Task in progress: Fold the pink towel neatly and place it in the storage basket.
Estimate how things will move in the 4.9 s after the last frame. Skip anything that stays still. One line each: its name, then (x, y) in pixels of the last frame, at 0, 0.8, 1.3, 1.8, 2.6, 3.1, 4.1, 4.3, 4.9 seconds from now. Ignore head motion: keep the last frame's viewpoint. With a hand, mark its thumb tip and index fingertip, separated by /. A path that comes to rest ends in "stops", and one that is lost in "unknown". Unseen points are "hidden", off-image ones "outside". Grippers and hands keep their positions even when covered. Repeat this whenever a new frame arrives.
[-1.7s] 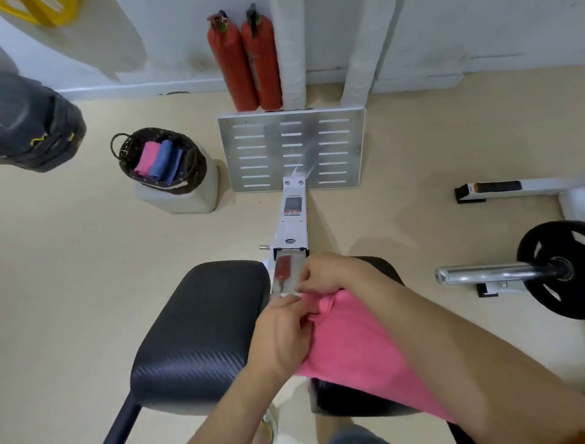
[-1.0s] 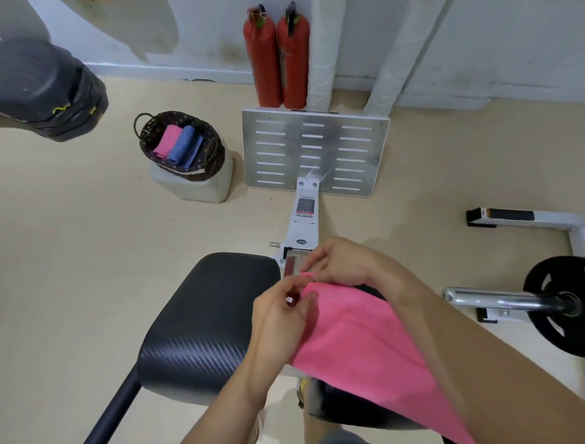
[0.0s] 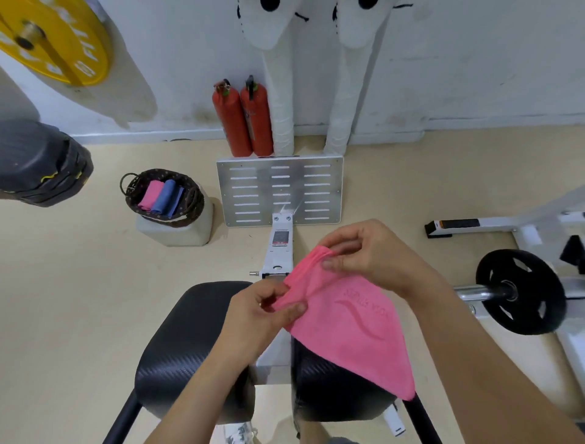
pink towel: (349, 320) outside (361, 408) (345, 342) (335, 340) (346, 354) (350, 354) (350, 355) (358, 387)

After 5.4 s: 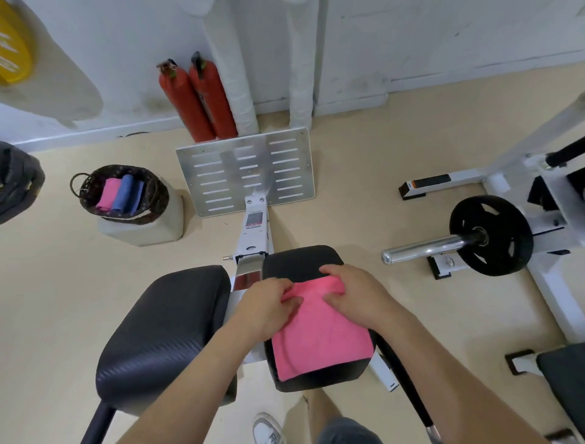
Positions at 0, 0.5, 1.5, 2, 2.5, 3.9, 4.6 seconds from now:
pink towel: (320, 331) (320, 326) (319, 324) (318, 325) (289, 216) (310, 287) (317, 285)
left hand: (297, 294)/(287, 306) (294, 276)/(290, 281) (295, 279)/(283, 280) (287, 287)/(288, 286) (276, 243)/(281, 208) (290, 274)/(291, 269) (285, 305)/(290, 290)
right hand: (326, 290)/(318, 265) (327, 276)/(324, 277) (325, 279)/(323, 291) (315, 288)/(321, 280) (312, 236)/(308, 223) (326, 274)/(326, 263) (326, 296)/(316, 277)

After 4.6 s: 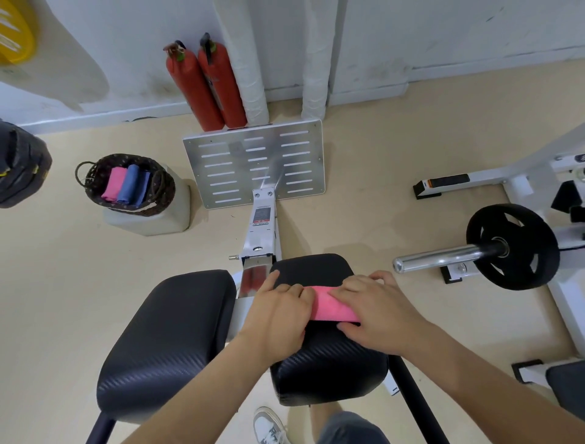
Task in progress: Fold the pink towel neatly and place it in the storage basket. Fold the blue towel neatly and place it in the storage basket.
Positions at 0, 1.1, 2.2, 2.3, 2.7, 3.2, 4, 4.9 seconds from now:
pink towel: (327, 305) outside outside outside outside outside (146, 186) (130, 174)
right hand: (337, 320)/(327, 296) outside outside outside outside outside (150, 180)/(156, 180) (132, 169)/(145, 164)

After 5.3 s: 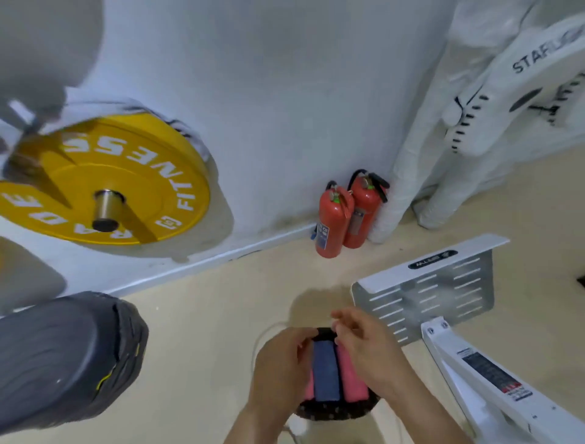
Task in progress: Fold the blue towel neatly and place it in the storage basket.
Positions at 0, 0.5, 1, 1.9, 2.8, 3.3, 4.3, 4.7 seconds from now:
left hand: (309, 341)/(321, 330) outside unknown
right hand: (336, 321)/(325, 312) outside unknown

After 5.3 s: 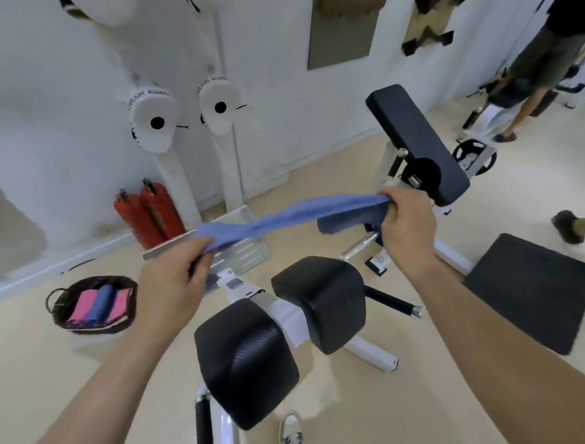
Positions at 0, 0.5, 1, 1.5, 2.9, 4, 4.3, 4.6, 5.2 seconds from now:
blue towel: (297, 216) (284, 307) (314, 299) (319, 291) (271, 321) (253, 331) (244, 319) (259, 313) (275, 296)
left hand: (207, 250)/(217, 245) (289, 348)/(287, 353) (329, 255)/(334, 250) (342, 248)/(347, 252) (198, 358)/(196, 359) (196, 441)/(197, 442) (188, 410)/(193, 404) (183, 381)/(188, 383) (166, 316)/(165, 303)
right hand: (396, 206)/(381, 196) (371, 298)/(358, 298) (355, 273)/(357, 273) (373, 265)/(377, 267) (201, 324)/(193, 333) (174, 345)/(166, 334) (198, 436)/(165, 415) (199, 403)/(193, 406) (242, 357)/(221, 349)

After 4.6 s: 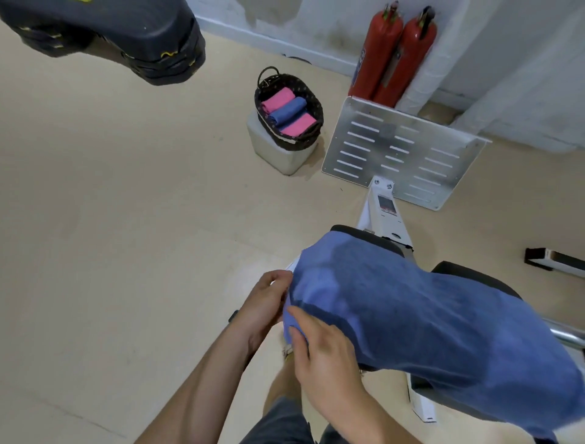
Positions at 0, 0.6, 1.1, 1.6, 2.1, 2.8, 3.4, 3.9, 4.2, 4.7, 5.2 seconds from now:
blue towel: (425, 325) (467, 336) (575, 402) (534, 384) (502, 367) outside outside outside outside outside outside
left hand: (294, 278)/(295, 279) (336, 208)/(346, 191) outside (560, 334)/(564, 341) (534, 313)/(553, 317) outside outside (535, 317)/(516, 307) (581, 301)/(529, 285) outside (523, 365)/(515, 374)
right hand: (292, 330)/(284, 316) (365, 350)/(357, 319) outside outside (531, 326)/(527, 323) outside outside outside outside unknown

